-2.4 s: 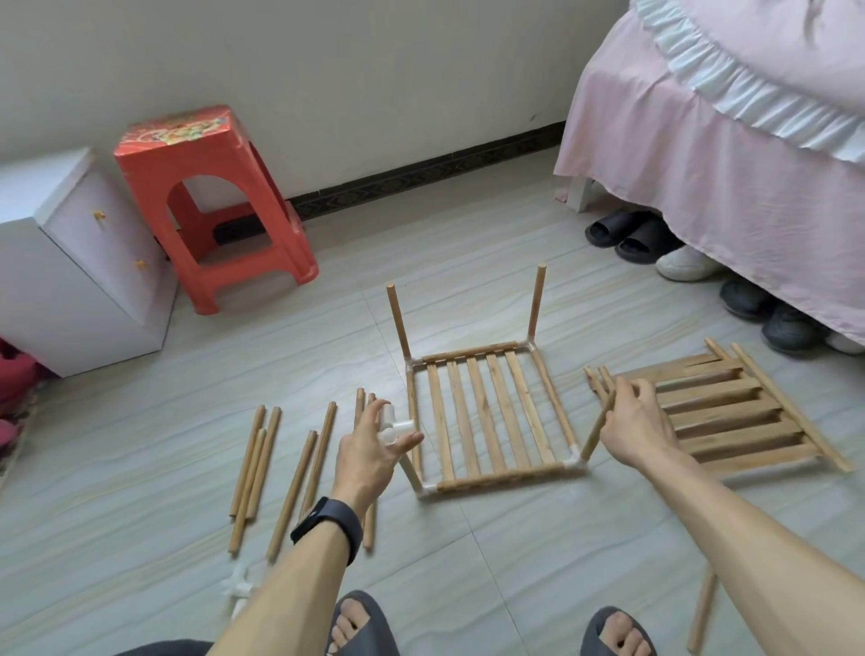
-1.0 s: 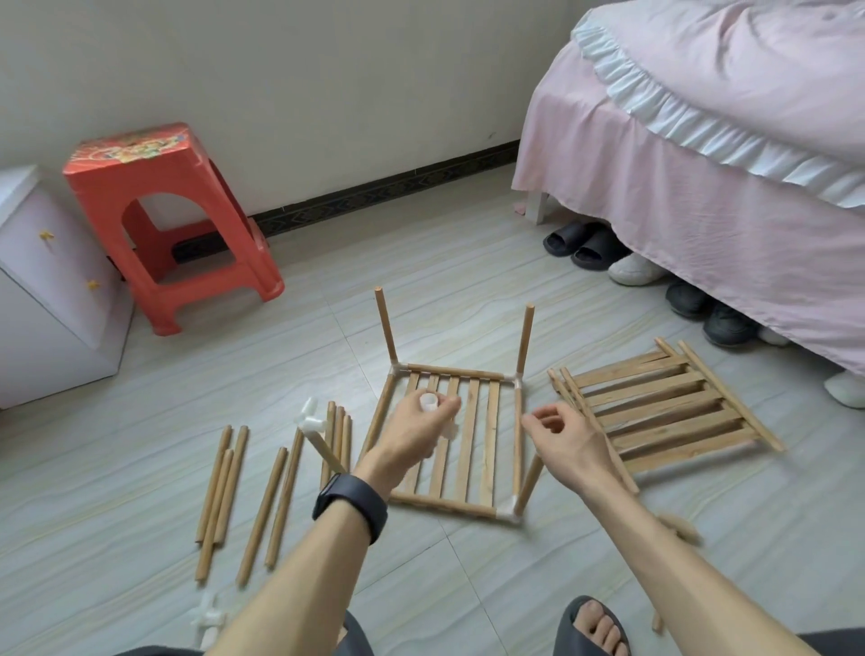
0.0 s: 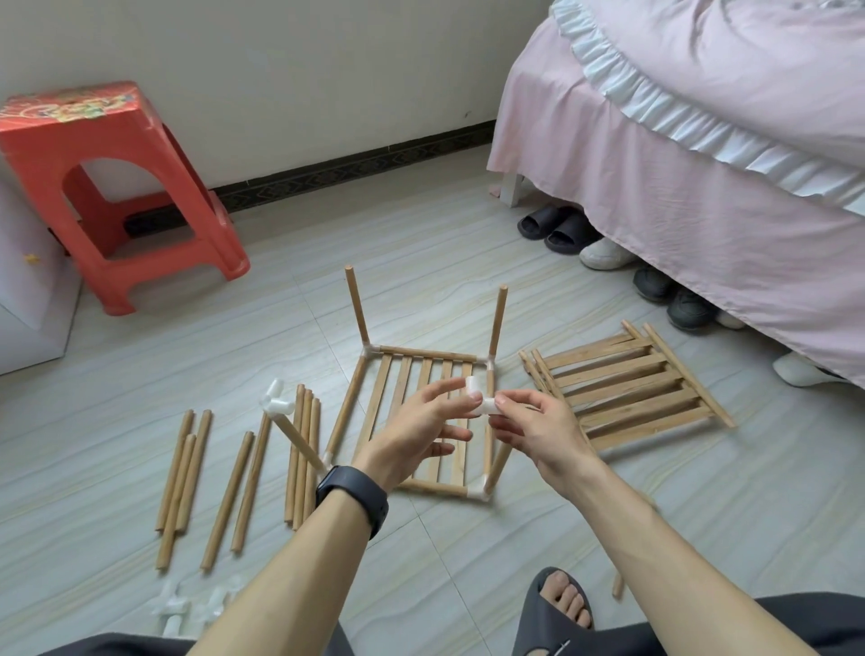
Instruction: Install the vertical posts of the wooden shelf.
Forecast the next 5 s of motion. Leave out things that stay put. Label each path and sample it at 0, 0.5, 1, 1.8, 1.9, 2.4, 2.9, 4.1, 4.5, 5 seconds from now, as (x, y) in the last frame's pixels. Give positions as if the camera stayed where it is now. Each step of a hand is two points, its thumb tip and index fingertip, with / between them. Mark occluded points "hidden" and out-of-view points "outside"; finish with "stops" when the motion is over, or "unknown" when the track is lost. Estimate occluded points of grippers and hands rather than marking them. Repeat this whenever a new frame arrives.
white plastic corner connector: (276, 400) (276, 400) (276, 400) (276, 400) (276, 400) (276, 400) (276, 400) (256, 337) (257, 337) (289, 282)
white plastic corner connector: (480, 398) (504, 401) (522, 421) (505, 417) (506, 419) (510, 419) (516, 420) (425, 463) (420, 464) (348, 398)
left hand: (483, 393)/(473, 381) (496, 381)/(504, 403) (508, 402)/(507, 412) (518, 413)/(505, 403) (520, 415)/(502, 409) (496, 408)/(501, 406) (510, 414)/(512, 416) (418, 415)/(421, 436) (444, 449)/(421, 458) (351, 443)/(347, 428)
right hand: (496, 398)/(493, 399) (514, 391)/(515, 389) (517, 389)/(522, 404) (520, 406)/(518, 399) (518, 405)/(515, 395) (512, 407)/(497, 424) (520, 412)/(508, 424) (481, 397)/(456, 436) (515, 357)/(526, 339) (510, 379)/(517, 382)

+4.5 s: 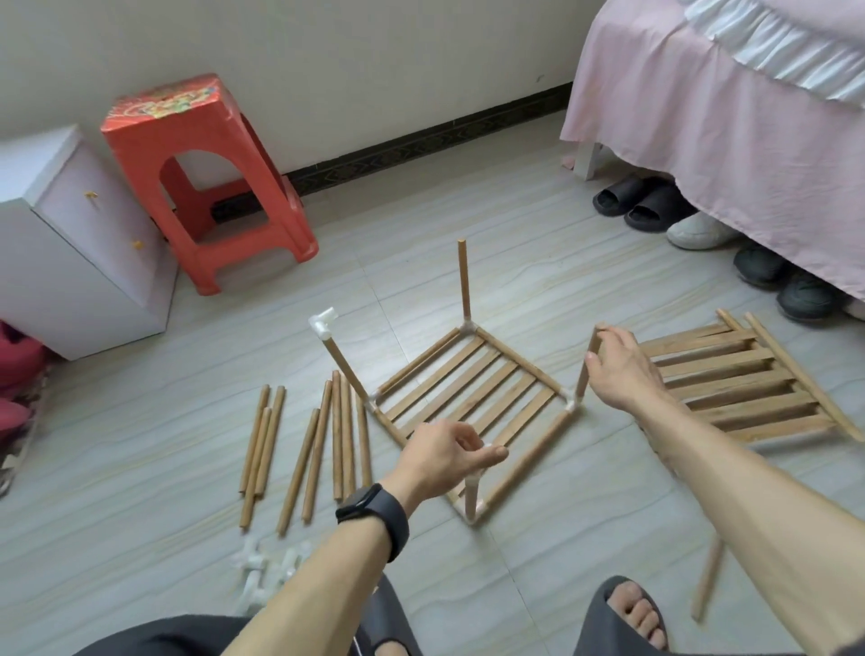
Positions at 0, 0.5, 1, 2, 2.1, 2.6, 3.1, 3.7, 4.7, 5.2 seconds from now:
slatted wooden shelf frame with posts: (470, 403) (469, 402) (478, 391) (462, 384) stops
white plastic corner connector: (323, 322) (353, 267) (453, 218) (460, 213) stops
white plastic corner connector: (480, 457) (407, 383) (346, 323) hidden hidden (316, 294) stops
white plastic corner connector: hidden hidden hidden (324, 555) (326, 555) (318, 380) (437, 352) (430, 395) (411, 419) (412, 416)
left hand: (507, 447)/(482, 454) (411, 432)/(407, 416) (370, 375)/(374, 357) (310, 539)/(309, 530) (307, 532)/(310, 527) (287, 391)/(275, 377) (405, 348)/(410, 338) (414, 388)/(409, 399) (406, 422)/(391, 409) (410, 417)/(395, 400)
right hand: (588, 351)/(601, 330) (582, 374)/(589, 378) (486, 433)/(494, 432) (323, 558)/(332, 543) (319, 551)/(331, 545) (296, 372)/(292, 364) (419, 339)/(422, 338) (424, 392)/(424, 387) (410, 401)/(415, 400) (413, 395)/(420, 397)

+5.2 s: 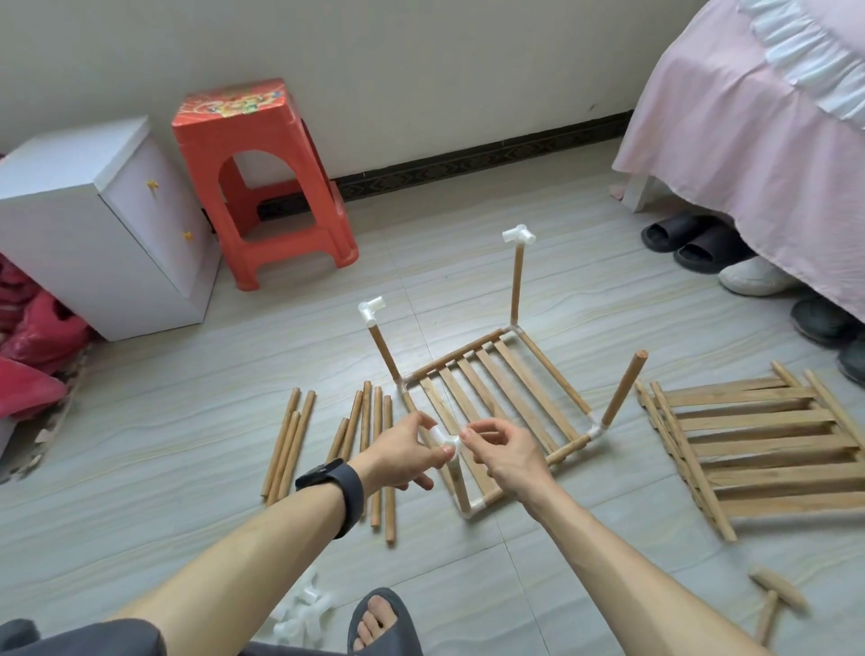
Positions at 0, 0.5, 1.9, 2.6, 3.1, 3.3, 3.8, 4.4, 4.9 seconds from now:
slatted wooden shelf frame with posts: (496, 410) (498, 415) (522, 405) stops
white plastic corner connector: (519, 235) (527, 239) (694, 337) hidden hidden hidden (699, 339) stops
white plastic corner connector: (370, 310) (381, 302) (537, 239) stops
white plastic corner connector: (447, 440) (467, 434) (420, 299) stops
white plastic corner connector: hidden hidden hidden hidden hidden (313, 565) (442, 376) (519, 420) (519, 426)
left hand: (458, 446)/(439, 425) (479, 438)/(472, 418) (492, 438)/(530, 431) (329, 592)/(331, 574) (317, 578)/(333, 575) (319, 547)/(327, 538) (429, 346)/(427, 365) (514, 400)/(506, 401) (508, 426)/(504, 429)
right hand: (462, 423)/(466, 425) (646, 378)/(640, 353) (503, 464)/(511, 468) (441, 566)/(424, 529) (441, 576)/(431, 534) (425, 552)/(433, 517) (434, 384)/(435, 378) (526, 404)/(529, 423) (512, 412)/(516, 410)

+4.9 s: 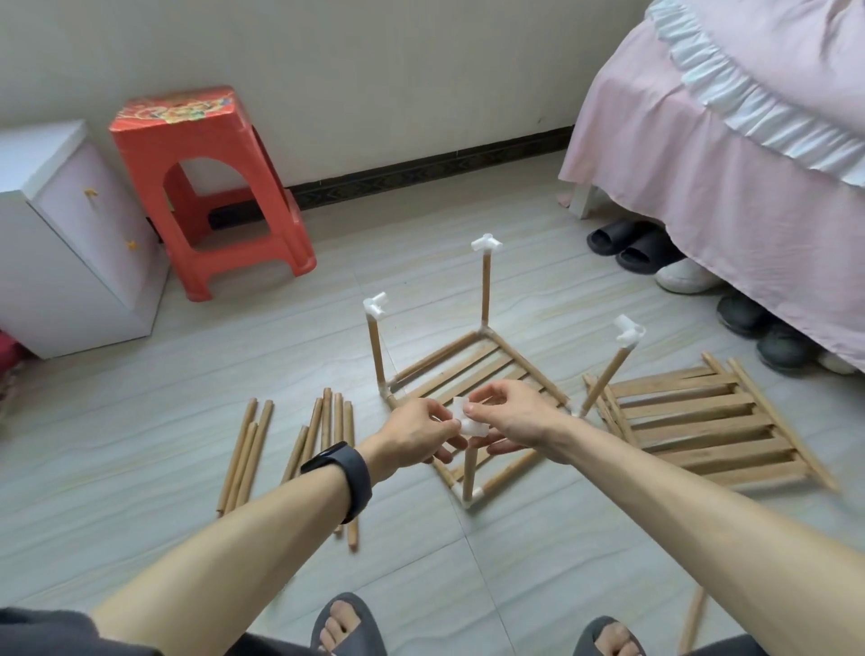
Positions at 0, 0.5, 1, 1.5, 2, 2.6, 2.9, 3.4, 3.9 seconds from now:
slatted wooden shelf frame with posts: (477, 392) (477, 392) (477, 392) (477, 392) (477, 392) (479, 399) (485, 399) (491, 409) (499, 407)
white plastic corner connector: (629, 331) (629, 331) (629, 331) (629, 331) (629, 331) (645, 350) (654, 362) (659, 333) (660, 332)
white plastic corner connector: (487, 243) (487, 243) (487, 243) (487, 243) (487, 243) (503, 240) (519, 244) (507, 248) (509, 247)
white plastic corner connector: (374, 304) (374, 304) (374, 304) (374, 304) (374, 304) (385, 302) (396, 297) (398, 309) (399, 326)
white plastic corner connector: (469, 419) (477, 418) (481, 430) (473, 429) (472, 435) (485, 446) (480, 447) (506, 434) (502, 449)
left hand: (459, 420)/(456, 424) (471, 412)/(471, 426) (475, 425)/(476, 440) (482, 435)/(461, 418) (476, 437)/(461, 422) (486, 445)/(487, 424) (481, 445)/(480, 423) (410, 367)/(405, 344) (382, 343)/(408, 300)
right hand: (462, 406)/(466, 404) (478, 415)/(477, 418) (486, 428)/(481, 424) (481, 417)/(483, 408) (484, 423)/(483, 440) (494, 439)/(494, 453) (490, 441)/(490, 448) (522, 426)/(523, 431) (509, 467)/(499, 465)

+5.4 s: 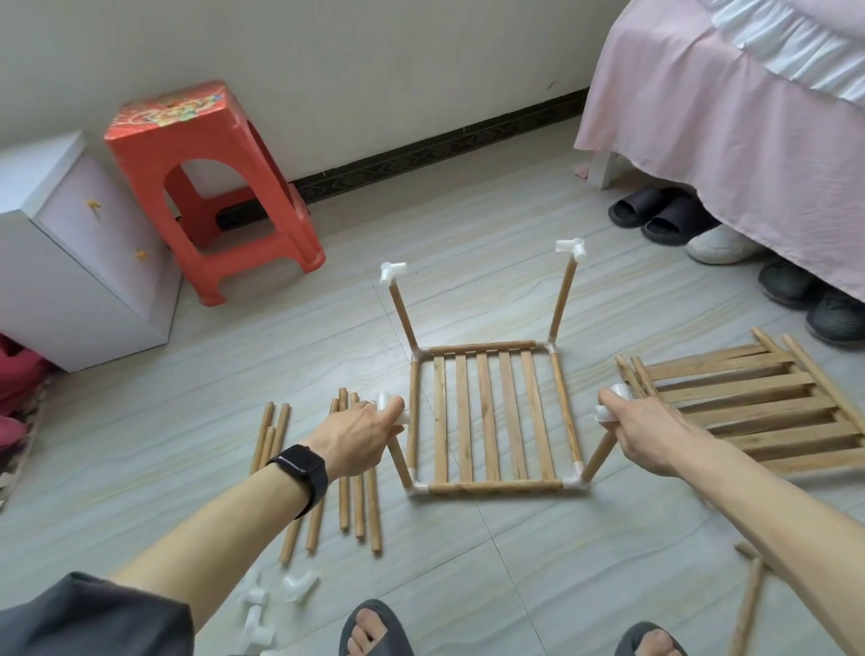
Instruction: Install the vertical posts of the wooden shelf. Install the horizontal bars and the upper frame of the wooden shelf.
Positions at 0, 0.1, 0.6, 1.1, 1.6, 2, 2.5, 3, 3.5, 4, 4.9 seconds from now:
white plastic corner connector: (392, 408) (390, 408) (391, 408) (394, 410) (390, 416) (390, 416) (390, 416) (390, 416) (390, 416) (390, 416) (376, 423)
round wooden rod: (372, 494) (372, 494) (372, 494) (372, 494) (372, 494) (372, 494) (372, 494) (284, 435) (201, 522) (537, 438) (489, 462)
left hand: (399, 420)/(391, 411) (399, 418)/(390, 411) (399, 420)/(390, 416) (397, 424)/(394, 413) (463, 358)/(455, 351) (375, 355)/(383, 359) (332, 523)/(334, 514) (349, 506)/(355, 492) (243, 369)/(245, 357) (406, 373)/(395, 365) (360, 403)/(381, 415)
right hand: (608, 414)/(617, 416) (607, 413)/(618, 416) (611, 415)/(617, 415) (601, 410)/(610, 406) (601, 427)/(590, 393) (426, 458)/(422, 435) (358, 534)/(380, 521) (370, 535)/(387, 533) (402, 501)/(400, 494) (507, 396)/(527, 391) (489, 428)/(514, 434)

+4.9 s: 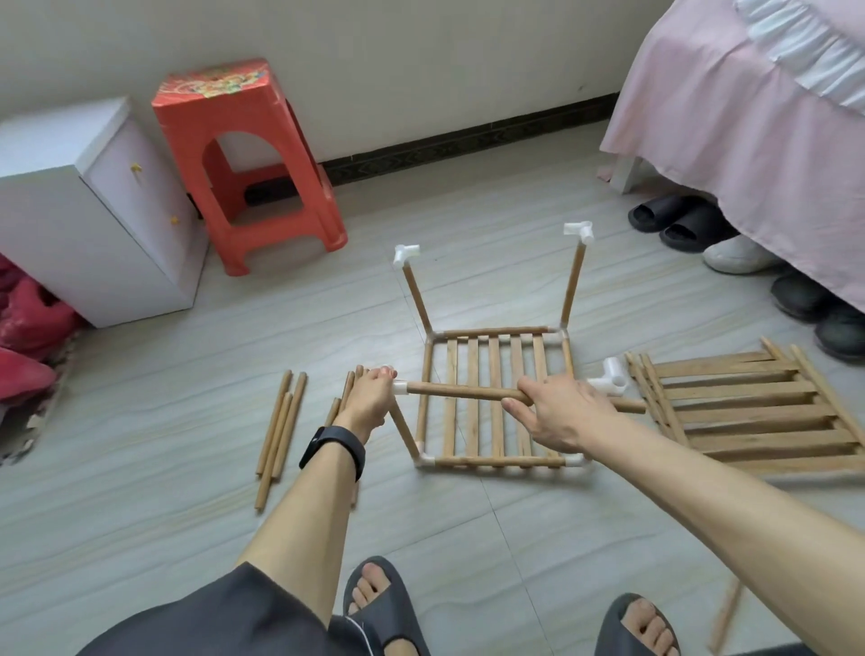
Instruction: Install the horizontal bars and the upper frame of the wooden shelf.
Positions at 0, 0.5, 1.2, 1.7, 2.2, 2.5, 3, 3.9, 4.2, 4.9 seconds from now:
slatted wooden shelf frame with posts: (496, 402) (495, 399) (497, 402) (497, 403) (498, 403) (502, 403) (497, 404) (473, 430) (502, 408) (499, 407)
white plastic corner connector: (580, 231) (580, 231) (580, 231) (580, 231) (580, 231) (580, 231) (572, 235) hidden hidden (629, 398)
white plastic corner connector: (406, 254) (406, 254) (406, 254) (406, 254) (406, 254) (406, 254) (401, 267) (521, 263) (584, 253) (581, 256)
white plastic corner connector: (397, 387) (399, 385) (422, 386) (419, 386) (420, 389) (423, 393) (434, 413) (354, 295) (418, 250) (419, 251)
white plastic corner connector: (611, 377) (611, 377) (611, 377) (611, 377) (611, 377) (611, 377) (535, 417) (409, 485) (414, 407) (421, 412)
round wooden rod: (520, 396) (520, 395) (541, 369) (540, 384) (539, 388) (574, 391) (610, 366) (590, 390) (583, 380) (554, 427)
left hand: (384, 368)/(402, 381) (384, 364)/(400, 372) (408, 361)/(417, 373) (406, 362)/(418, 370) (406, 363)/(415, 384) (408, 366)/(416, 389) (421, 390)/(433, 394) (412, 446)/(404, 459) (423, 386)/(424, 417) (412, 373)/(421, 420)
right hand: (505, 397)/(528, 405) (503, 396)/(524, 403) (526, 374)/(548, 370) (525, 390)/(541, 387) (519, 392)/(537, 391) (554, 390)/(576, 396) (616, 381)/(641, 351) (590, 396)/(596, 398) (577, 388)/(587, 391) (556, 435)/(574, 446)

